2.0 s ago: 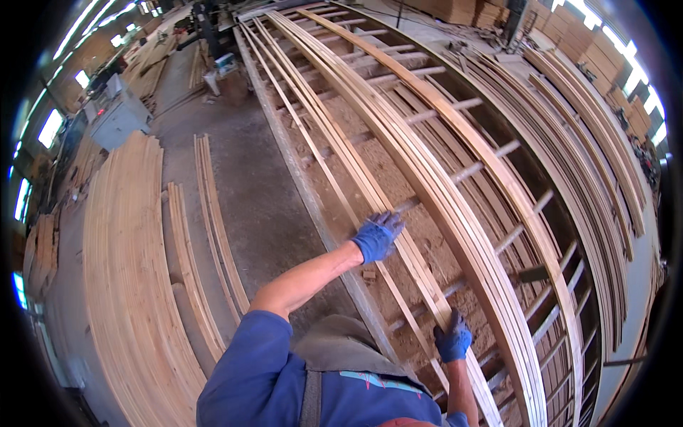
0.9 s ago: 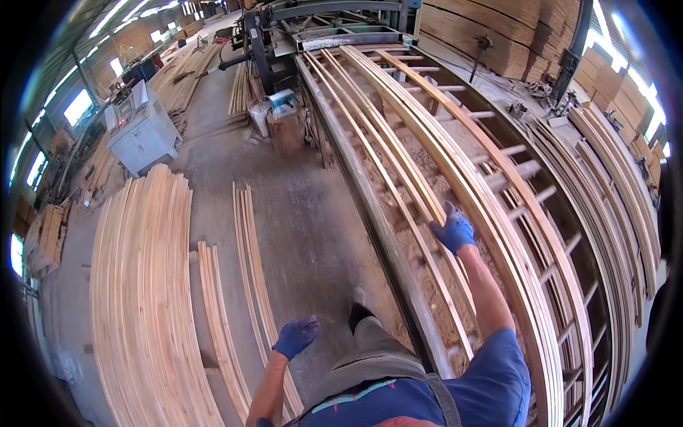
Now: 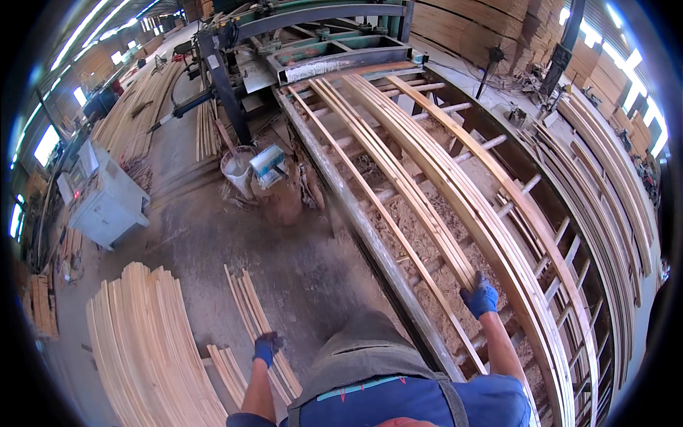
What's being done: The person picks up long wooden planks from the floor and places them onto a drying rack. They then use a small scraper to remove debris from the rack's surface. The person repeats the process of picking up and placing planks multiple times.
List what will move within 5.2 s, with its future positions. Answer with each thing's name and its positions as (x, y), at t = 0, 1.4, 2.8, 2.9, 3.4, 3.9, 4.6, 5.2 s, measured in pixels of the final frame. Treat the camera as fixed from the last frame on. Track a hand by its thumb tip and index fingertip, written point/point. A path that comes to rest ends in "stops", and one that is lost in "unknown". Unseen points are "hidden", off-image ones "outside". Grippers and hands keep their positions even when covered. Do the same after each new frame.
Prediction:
bunch of three narrow wooden planks: (435, 230) (456, 312) (400, 180) (396, 175) (463, 304) stops
teal and white glue applicator box: (269, 165) (269, 165) (269, 165) (269, 165) (269, 165) (282, 167) (341, 101) (324, 78)
left hand: (272, 332)/(277, 332) (326, 157)/(338, 150) (341, 127)/(338, 132) (325, 123)/(324, 127) (267, 238)/(270, 243) (226, 290)/(232, 297) (261, 256)/(266, 260) (259, 234)/(264, 238)
right hand: (463, 290)/(480, 270) (406, 192)/(414, 200) (416, 194)/(423, 194) (414, 191)/(422, 189) (298, 169)/(303, 169) (285, 179)/(290, 181) (355, 122)/(359, 131) (327, 87)/(335, 95)

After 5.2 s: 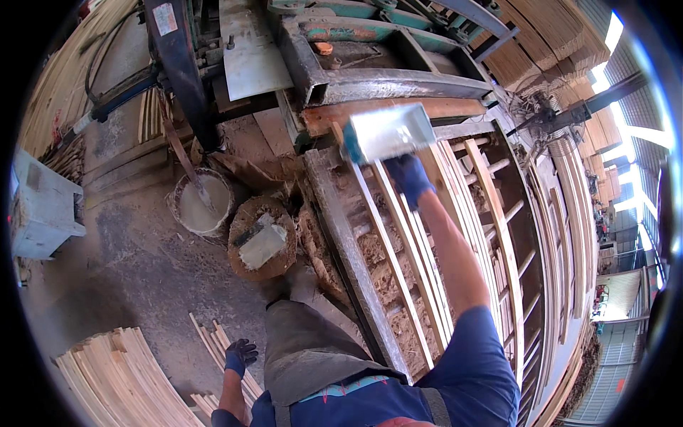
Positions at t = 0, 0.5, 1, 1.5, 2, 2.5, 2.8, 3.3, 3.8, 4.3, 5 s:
teal and white glue applicator box: (388, 133) (389, 126) (464, 312) (480, 416) outside outside outside outside outside outside outside
left hand: (241, 340)/(247, 341) (237, 334)/(242, 336) (273, 364)/(276, 362) (303, 415)/(302, 413) outside outside outside outside outside outside outside
right hand: (386, 153)/(389, 166) (386, 156)/(389, 159) (452, 324)/(449, 315) (470, 416)/(471, 411) outside outside outside outside outside outside outside

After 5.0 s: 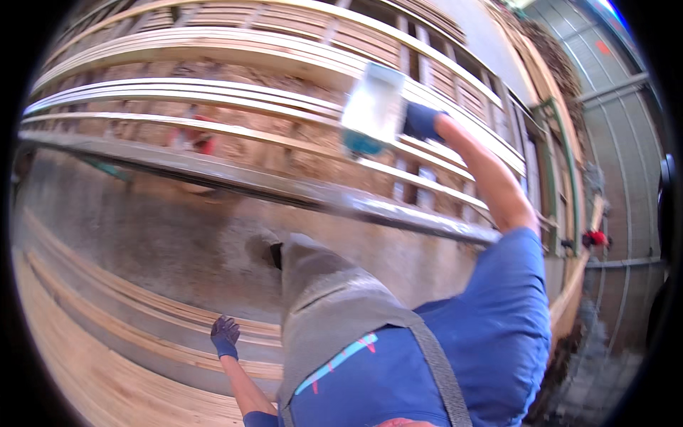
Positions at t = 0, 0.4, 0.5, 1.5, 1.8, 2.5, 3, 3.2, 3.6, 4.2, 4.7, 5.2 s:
teal and white glue applicator box: (374, 109) (411, 127) (440, 138) (508, 195) (472, 174) (508, 186) (446, 150) (406, 132) (248, 91) (371, 139) (418, 150) (182, 81)
left hand: (235, 326)/(240, 323) (292, 357)/(298, 353) (308, 347)/(313, 345) (375, 324)/(373, 322) (367, 319)/(366, 318) (379, 321)/(380, 319) (361, 338)/(364, 333) (340, 336)/(343, 331) (250, 296)/(253, 294) (214, 306)/(220, 306) (209, 275)/(216, 276) (164, 291)/(169, 291)
right hand: (392, 127)/(396, 130) (429, 145)/(434, 148) (454, 156)/(450, 149) (517, 203)/(517, 201) (487, 189)/(486, 185) (518, 198)/(516, 195) (461, 163)/(457, 157) (422, 148)/(417, 140) (267, 109)/(267, 103) (390, 148)/(389, 146) (432, 166)/(431, 159) (188, 96)/(195, 91)

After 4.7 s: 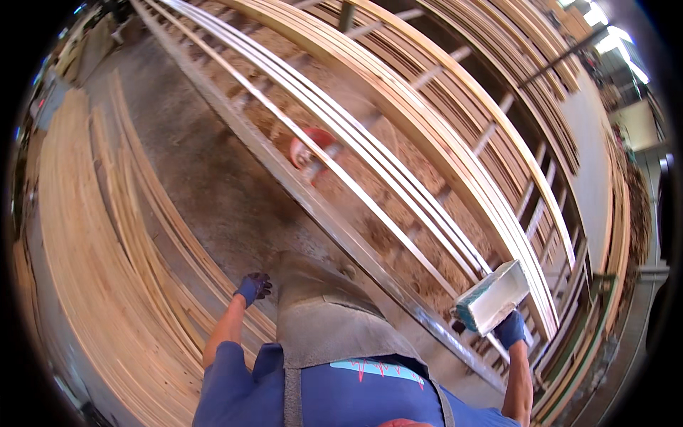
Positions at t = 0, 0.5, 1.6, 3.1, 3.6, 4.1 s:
teal and white glue applicator box: (492, 298) (352, 112) (183, 2) outside stops
left hand: (264, 273)/(268, 277) (212, 253)/(216, 255) (129, 135)/(132, 137) (118, 50)/(119, 51) (111, 53)/(113, 54) (117, 41)/(118, 42)
right hand: (492, 317)/(496, 310) (351, 136)/(358, 132) (179, 9)/(187, 8) outside stops

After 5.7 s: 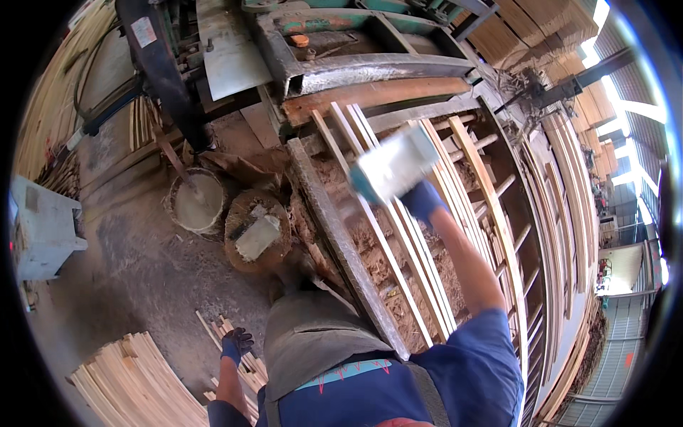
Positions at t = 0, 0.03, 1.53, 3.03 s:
teal and white glue applicator box: (393, 164) (401, 181) (321, 91) (399, 185)
left hand: (239, 329)/(243, 330) (240, 330)/(244, 331) (250, 355)/(254, 355) (242, 334)/(248, 334)
right hand: (386, 182)/(383, 173) (398, 199)/(396, 190) (326, 115)/(327, 123) (397, 222)/(401, 214)

